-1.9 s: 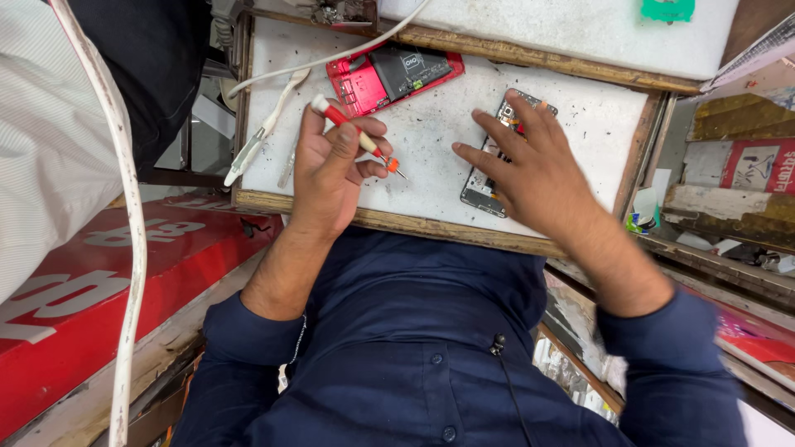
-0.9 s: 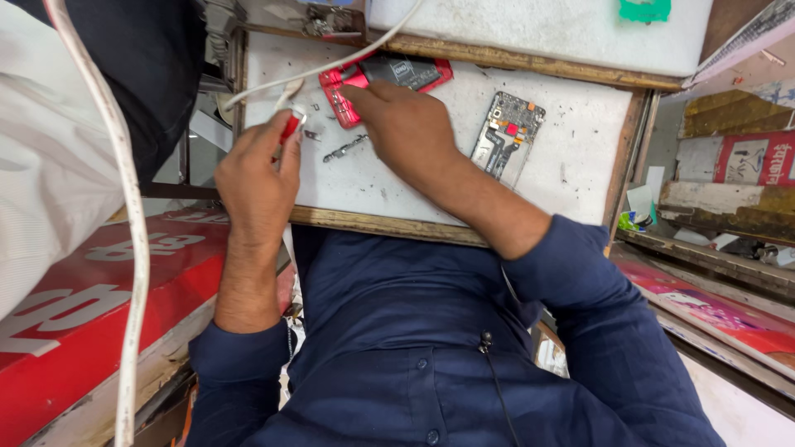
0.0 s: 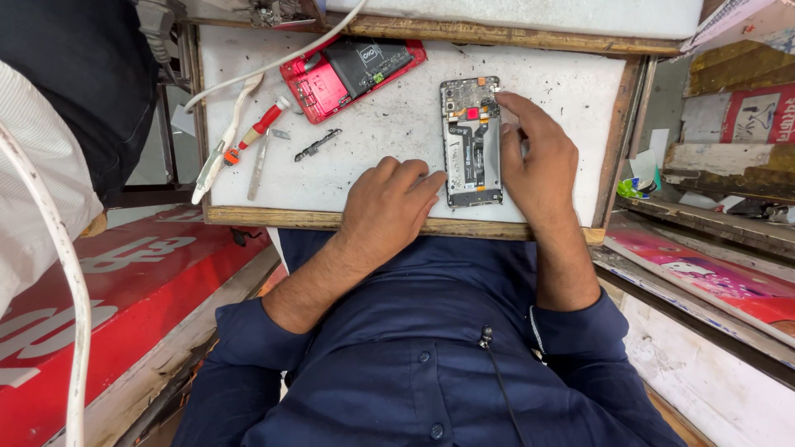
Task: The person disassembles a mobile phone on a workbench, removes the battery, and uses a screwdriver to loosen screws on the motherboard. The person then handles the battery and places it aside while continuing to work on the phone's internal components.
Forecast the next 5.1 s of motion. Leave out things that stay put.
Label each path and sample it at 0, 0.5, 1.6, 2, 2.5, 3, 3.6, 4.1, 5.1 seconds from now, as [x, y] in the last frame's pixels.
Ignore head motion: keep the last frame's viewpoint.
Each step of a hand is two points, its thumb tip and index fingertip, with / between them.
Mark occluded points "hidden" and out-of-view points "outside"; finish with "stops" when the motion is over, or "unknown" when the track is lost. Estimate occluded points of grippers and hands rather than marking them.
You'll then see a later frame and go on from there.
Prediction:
red and white precision screwdriver: [255, 133] [256, 129] [232, 108] [270, 95] [264, 85] [276, 69] [269, 89] [270, 66] [278, 67]
opened phone with exposed motherboard: [472, 142] [472, 142] [447, 140] stops
left hand: [430, 200]/[440, 175] [267, 137]/[253, 120] [254, 104]/[222, 98] [291, 95]/[239, 59] [277, 81]/[223, 49] [290, 66]/[241, 34] [291, 86]/[226, 59] [282, 69]/[272, 53] [290, 64]/[274, 54]
right hand: [511, 126]/[507, 98] [479, 207]/[500, 157] [480, 208]/[476, 158] [496, 182]/[496, 154] [498, 177]/[494, 156] stops

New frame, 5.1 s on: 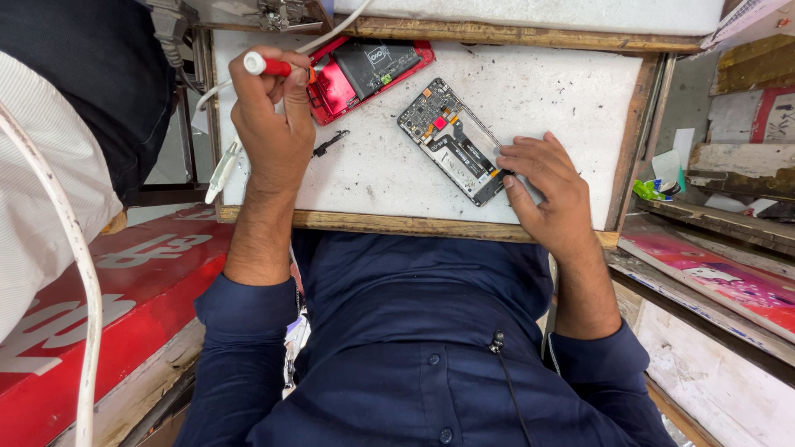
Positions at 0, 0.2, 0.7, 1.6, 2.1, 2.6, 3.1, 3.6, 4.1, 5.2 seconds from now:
red and white precision screwdriver: [286, 70] [289, 64] [297, 86] [451, 141] [456, 136] [477, 154] hidden hidden hidden hidden
left hand: [299, 66]/[283, 56] [299, 63]/[282, 52] [302, 85]/[279, 65] [457, 143]/[431, 88] [462, 138]/[440, 91] [480, 162]/[475, 117] [495, 174]/[518, 144] [498, 190]/[544, 184] [512, 187]/[548, 176] [514, 187]/[554, 175]
right hand: [506, 179]/[501, 161] [508, 179]/[503, 161] [485, 210]/[489, 163] [526, 174]/[508, 155] [524, 173]/[504, 159] [527, 172]/[509, 158] [538, 166]/[521, 149] [539, 167]/[527, 159] [535, 169]/[520, 158] [521, 194]/[517, 191]

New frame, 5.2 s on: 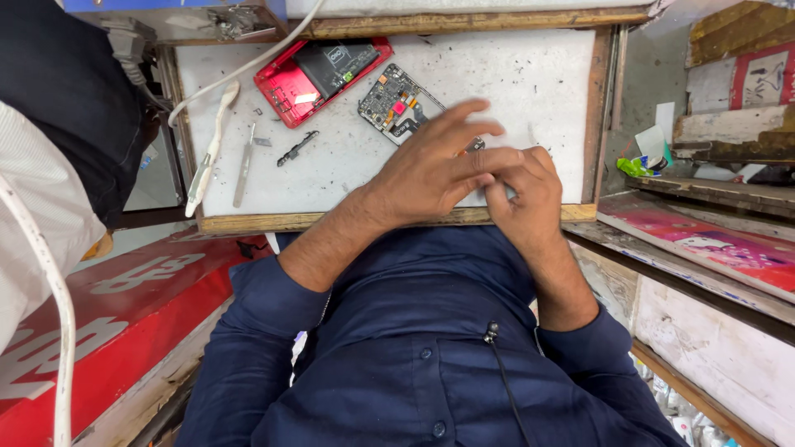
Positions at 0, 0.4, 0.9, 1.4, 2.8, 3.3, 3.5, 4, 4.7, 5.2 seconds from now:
red and white precision screwdriver: hidden [457, 140] [328, 132] [317, 129] [312, 81] [300, 67] [286, 67] [274, 95] [324, 136] [252, 109]
opened phone with exposed motherboard: [416, 119] [416, 119] [411, 123] [403, 133] [416, 142] stops
black phone battery: [337, 61] [337, 61] [337, 61] [337, 61] [336, 65] [329, 71] [333, 80] [322, 93] [383, 123] [435, 103]
red phone back cover: [320, 73] [320, 73] [320, 73] [320, 73] [320, 73] [336, 87] [341, 96] [343, 95] [334, 92] [334, 92]
left hand: [483, 168]/[517, 150] [456, 147]/[462, 102] [337, 137]/[328, 105] [322, 134]/[312, 108] [335, 110]/[307, 62] [336, 102]/[295, 39] [321, 98]/[291, 57] [308, 104]/[303, 90] [354, 131]/[356, 121] [266, 118]/[239, 84]
right hand: [495, 176]/[490, 173] [476, 177]/[472, 159] [457, 160]/[457, 140] [437, 170]/[417, 116] [462, 133]/[467, 91] [461, 132]/[465, 92] [462, 132]/[465, 92] [461, 131]/[462, 94] [435, 138]/[438, 84] [461, 105]/[458, 62]

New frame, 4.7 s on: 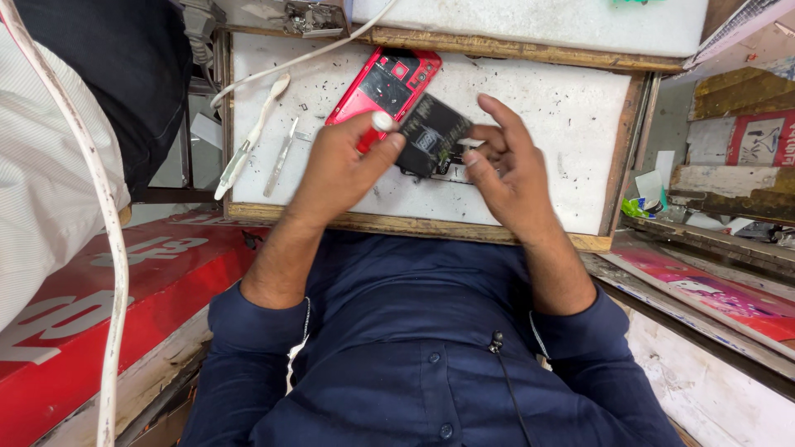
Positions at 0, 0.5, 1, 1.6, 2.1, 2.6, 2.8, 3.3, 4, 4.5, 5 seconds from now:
red and white precision screwdriver: [368, 140] [300, 104] [307, 122] stops
black phone battery: [429, 135] [475, 124] [453, 150] [453, 157] [448, 159] [448, 158] [449, 158] [448, 156] [446, 158] [444, 163] [441, 171]
left hand: [399, 139]/[401, 129] [311, 115]/[293, 80] [437, 141]/[427, 145] [421, 165]/[442, 141] [421, 160]/[440, 150] [421, 162]/[440, 148] [425, 162]/[442, 148] [427, 168]/[446, 143] [430, 155]/[444, 143] [428, 152]/[431, 154] [430, 152]/[419, 165]
right hand: [472, 156]/[483, 106] [499, 129]/[500, 88] [474, 155]/[467, 112] [476, 152]/[465, 122] [471, 160]/[462, 128] [471, 160]/[463, 127] [472, 159]/[463, 126] [472, 158]/[464, 127] [469, 162]/[461, 128] [466, 165]/[457, 133] [463, 170]/[451, 141]

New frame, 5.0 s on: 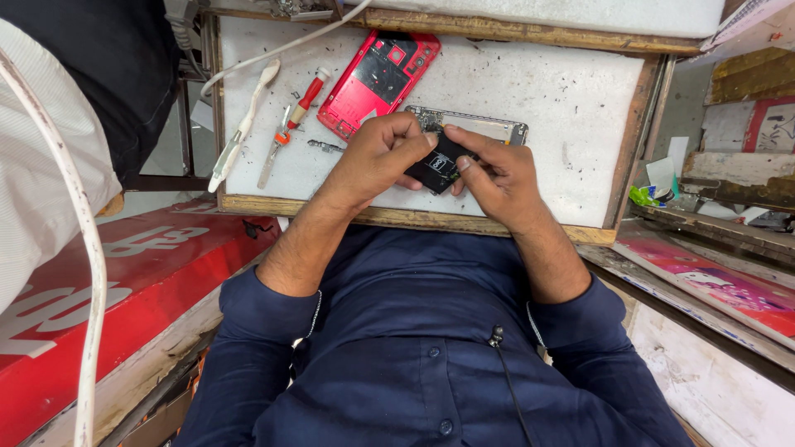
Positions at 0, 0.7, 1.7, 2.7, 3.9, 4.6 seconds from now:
black phone battery: [439, 161] [441, 160] [442, 160] [447, 144] [446, 146] [472, 145]
left hand: [427, 142]/[416, 154] [423, 149]/[419, 155] [432, 146]/[422, 153] [435, 127]/[437, 135] [425, 104]/[431, 111] [442, 148]/[439, 130]
right hand: [463, 160]/[450, 129] [464, 160]/[451, 129] [467, 159]/[455, 128] [467, 150]/[466, 108] [469, 160]/[508, 82] [474, 143]/[473, 123]

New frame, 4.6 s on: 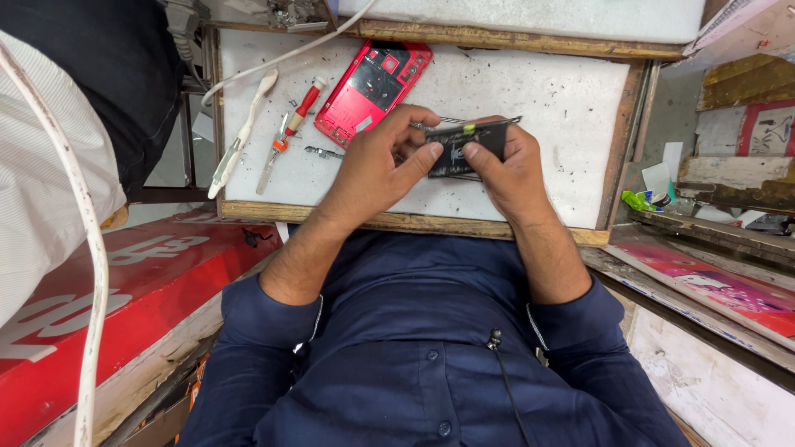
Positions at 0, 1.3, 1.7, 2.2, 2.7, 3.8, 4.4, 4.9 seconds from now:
black phone battery: [466, 149] [465, 162] [459, 164] [463, 162] [462, 163] [457, 162] [460, 161] [471, 159]
left hand: [437, 153]/[434, 135] [447, 144]/[450, 138] [468, 123]/[443, 138] [445, 156]/[455, 138] [451, 144]/[451, 140] [464, 123]/[439, 140] [448, 159]/[453, 144] [436, 171]/[458, 132]
right hand: [468, 147]/[467, 128] [466, 149]/[468, 154] [460, 152]/[460, 144] [464, 149]/[465, 153] [465, 148]/[466, 155] [462, 146]/[461, 152] [469, 145]/[467, 154] [489, 142]/[483, 154]

